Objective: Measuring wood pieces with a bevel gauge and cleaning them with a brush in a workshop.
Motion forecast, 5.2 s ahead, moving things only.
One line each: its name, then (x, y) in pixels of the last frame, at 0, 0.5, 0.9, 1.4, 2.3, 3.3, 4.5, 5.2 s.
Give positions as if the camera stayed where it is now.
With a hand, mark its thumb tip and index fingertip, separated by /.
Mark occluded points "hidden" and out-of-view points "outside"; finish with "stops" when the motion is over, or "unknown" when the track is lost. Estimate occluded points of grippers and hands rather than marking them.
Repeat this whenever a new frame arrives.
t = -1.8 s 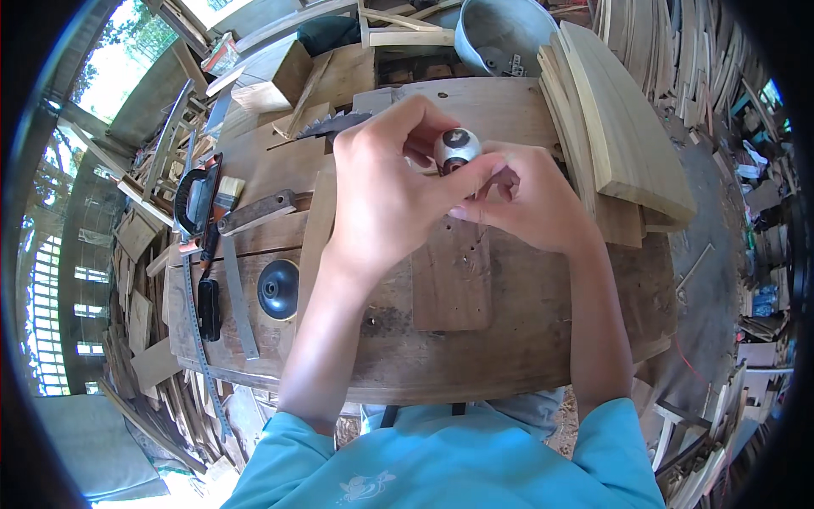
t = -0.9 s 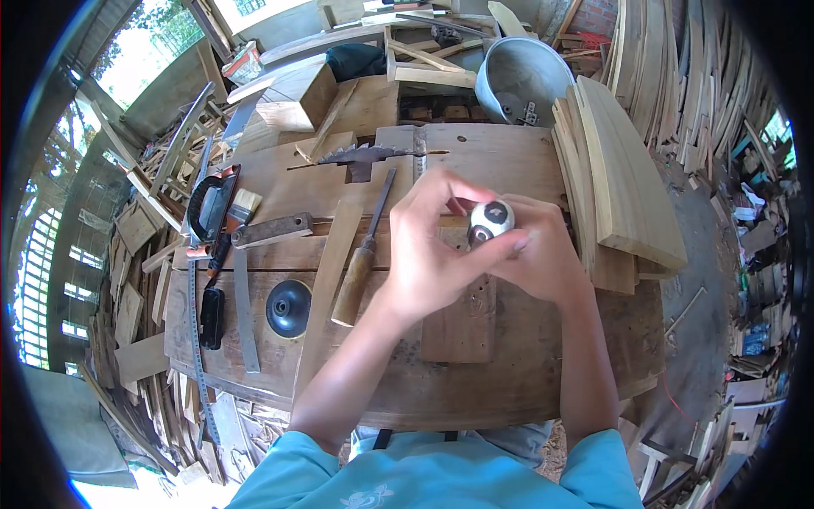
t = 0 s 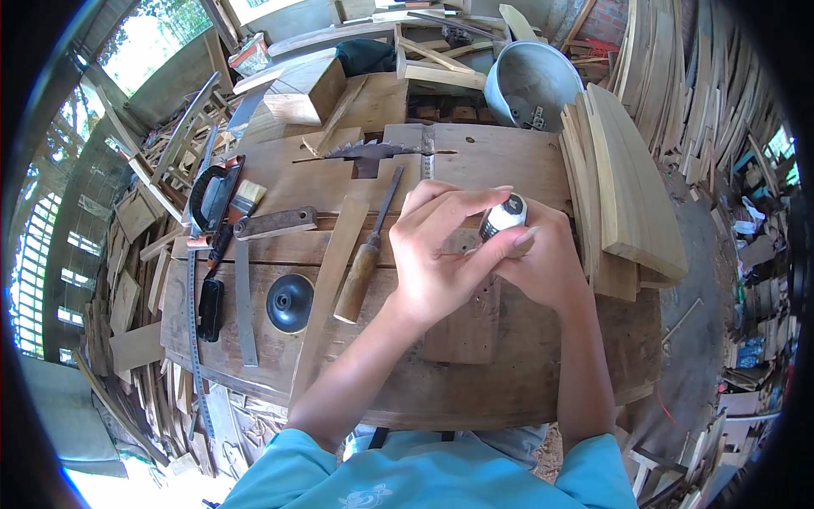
flag-patterned screwdriver: (502, 219) (513, 227) (505, 226) (497, 236) (493, 227) (488, 223) (486, 201) (474, 218)
left hand: (513, 235)/(501, 196) (516, 229)/(526, 191) (521, 241)/(518, 199) (521, 247)/(517, 207) (517, 233)/(497, 202) (517, 234)/(507, 197) (495, 211)/(500, 160) (511, 220)/(460, 192)
right hand: (484, 258)/(489, 222) (489, 258)/(486, 211) (479, 259)/(487, 232) (479, 268)/(479, 245) (490, 259)/(489, 236) (474, 253)/(481, 233) (495, 227)/(489, 208) (475, 255)/(478, 229)

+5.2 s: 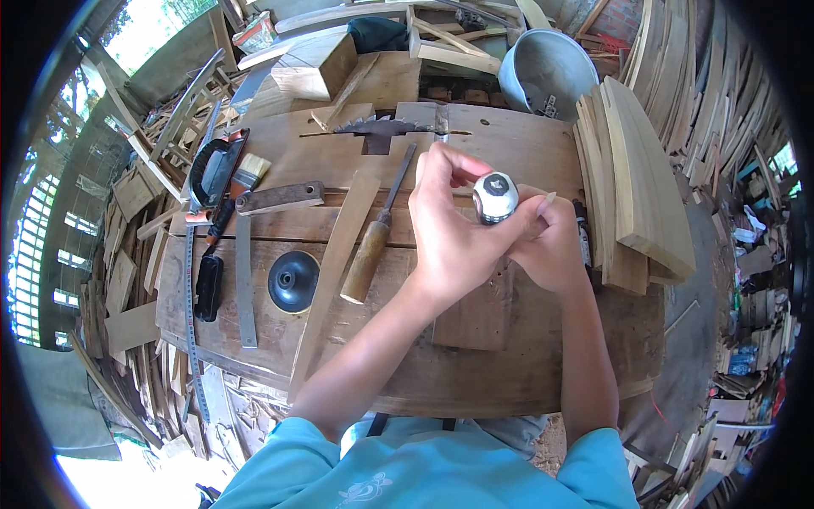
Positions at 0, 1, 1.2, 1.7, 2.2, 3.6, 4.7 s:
flag-patterned screwdriver: (493, 200) (522, 189) (520, 196) (510, 202) (496, 198) (538, 200) (537, 187)
left hand: (532, 203)/(483, 171) (542, 210)/(532, 159) (542, 223)/(520, 169) (538, 226)/(542, 181) (536, 215)/(504, 178) (501, 256)/(514, 194) (496, 244)/(501, 220)
right hand: (490, 238)/(495, 211) (510, 236)/(508, 211) (500, 245)/(498, 218) (493, 249)/(491, 220) (494, 242)/(493, 206) (501, 209)/(501, 215) (510, 196)/(526, 181)

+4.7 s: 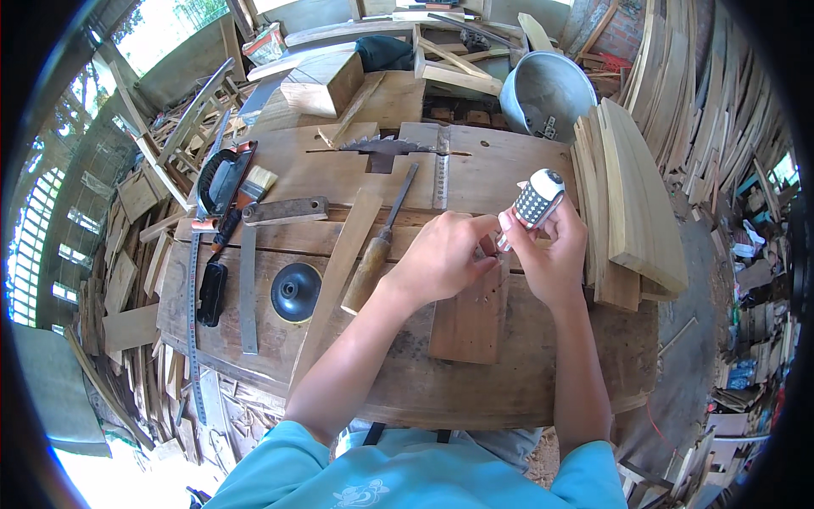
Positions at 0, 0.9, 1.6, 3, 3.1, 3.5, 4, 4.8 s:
flag-patterned screwdriver: (530, 207) (552, 202) (569, 199) (574, 203) (575, 205) (570, 208) (558, 222) (506, 214)
small metal screw: (490, 258) (499, 238) (509, 223) (484, 197) (483, 197) (465, 193) (458, 223) hidden
left hand: (491, 262)/(497, 239) (496, 249)/(507, 215) (507, 231)/(507, 226) (471, 186)/(484, 216) (470, 185)/(483, 215) (457, 180)/(459, 210) (455, 204)/(437, 234) (546, 159)/(532, 160)
right hand: (505, 215)/(520, 201) (540, 195)/(554, 164) (591, 180)/(577, 181) (601, 189)/(579, 192) (602, 191)/(581, 191) (592, 188)/(576, 187) (565, 184)/(560, 198) (494, 218)/(514, 220)

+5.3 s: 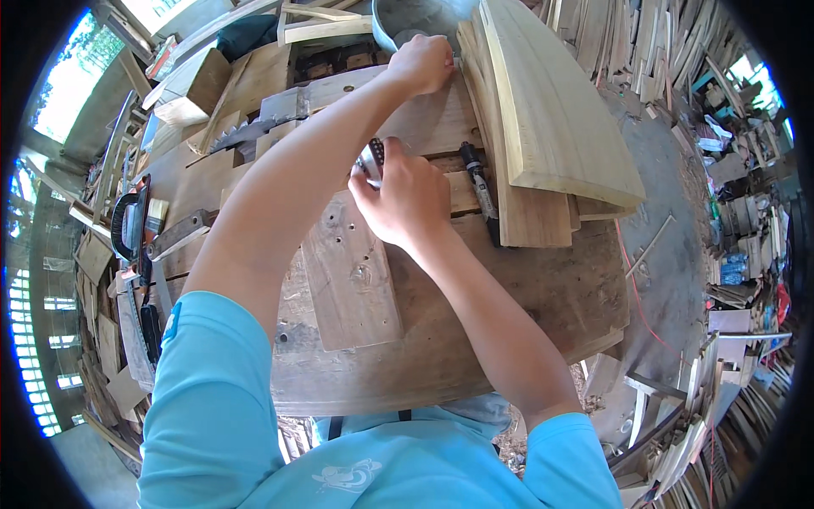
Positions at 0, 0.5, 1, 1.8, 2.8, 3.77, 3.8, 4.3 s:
flag-patterned screwdriver: (371, 162) (372, 158) (355, 154) (271, 93) (365, 67) (329, 49) (327, 49) (311, 69)
left hand: (451, 65)/(447, 63) (424, 54)/(415, 66) (358, 164)/(347, 141) (271, 89)/(253, 87) (378, 85)/(354, 71) (345, 45)/(331, 62) (346, 45)/(331, 62) (323, 53)/(325, 77)
right hand: (359, 176)/(390, 163) (359, 172)/(388, 165) (354, 173)/(373, 143) (364, 165)/(365, 146) (364, 168)/(366, 152) (362, 169)/(364, 162) stops

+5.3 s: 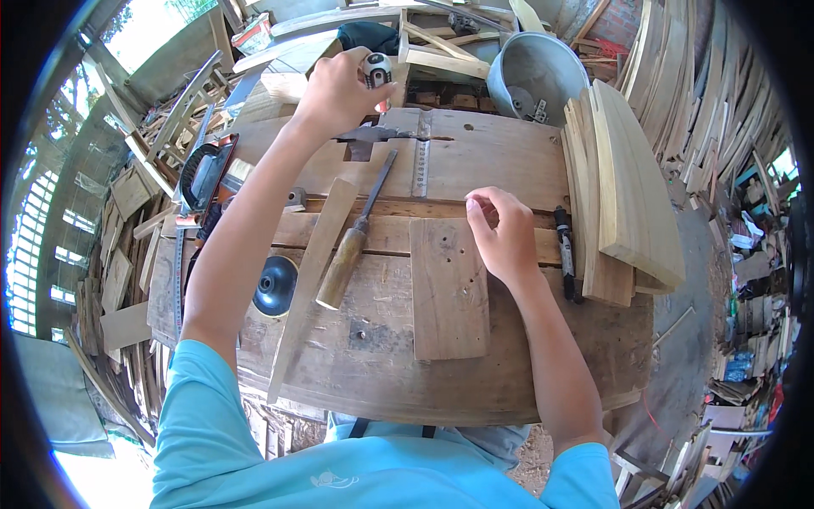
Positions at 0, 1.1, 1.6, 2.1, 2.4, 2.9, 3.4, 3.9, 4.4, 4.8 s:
flag-patterned screwdriver: (378, 83) (477, 140) (461, 136) stops
long tapered wood strip: (309, 276) (309, 276) (309, 276) (312, 266) (291, 285) (373, 342) (375, 339) (365, 316) (368, 313) (369, 306)
left hand: (394, 90)/(365, 82) (476, 156)/(479, 138) (395, 159)/(391, 122) (318, 303)/(297, 272) (298, 288)/(290, 281) (371, 347)/(382, 335) (394, 353)/(392, 325) (337, 198)/(348, 195) (341, 109)/(330, 99) (339, 112)/(329, 103)
right hand: (472, 203)/(472, 202) (471, 206)/(472, 207) (468, 198)/(470, 202) (439, 232)/(443, 212) (436, 234)/(441, 217) (436, 244)/(428, 213) (438, 240)/(460, 236) (456, 225)/(477, 224) (462, 223)/(479, 221) (467, 219)/(482, 220)

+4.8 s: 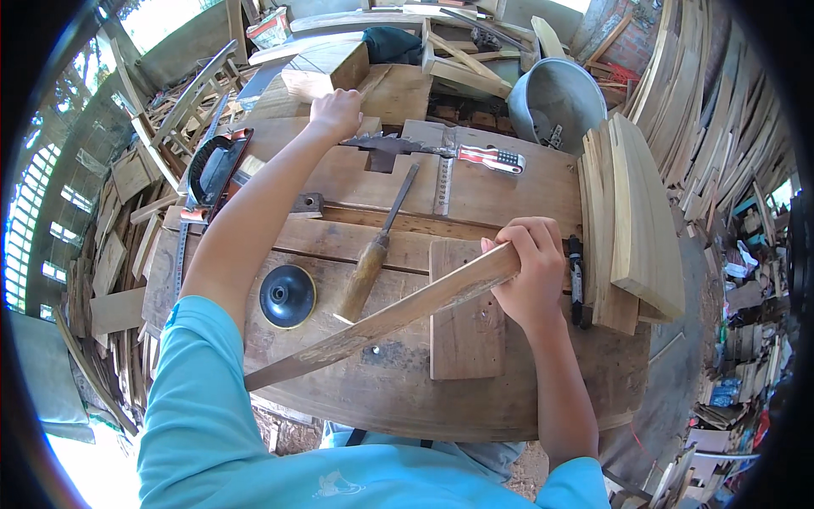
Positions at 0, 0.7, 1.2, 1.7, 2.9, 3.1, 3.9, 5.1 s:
long tapered wood strip: (385, 321) (392, 286) (488, 112) (400, 159) (408, 187) (425, 195) (468, 179) (320, 218)
thin pale wood stick: (366, 92) (349, 76) (367, 164) (393, 140) (374, 197) (361, 205) (300, 214) (283, 197)
small wood fragment: hidden hidden (322, 305) hidden (438, 293) (443, 286) (452, 274) (441, 284)
left hand: (360, 117)/(350, 106) (333, 84)/(341, 86) (325, 230)/(364, 210) (389, 205)/(408, 207) (392, 214)/(404, 218) (387, 211)/(390, 222) (373, 215)/(358, 208) (329, 201)/(331, 196)
right hand: (489, 241)/(504, 244) (498, 237)/(516, 238) (503, 224)/(515, 248) (429, 290)/(437, 247) (466, 274)/(467, 225) (460, 275)/(471, 239) (456, 263)/(493, 245) (441, 276)/(459, 231)

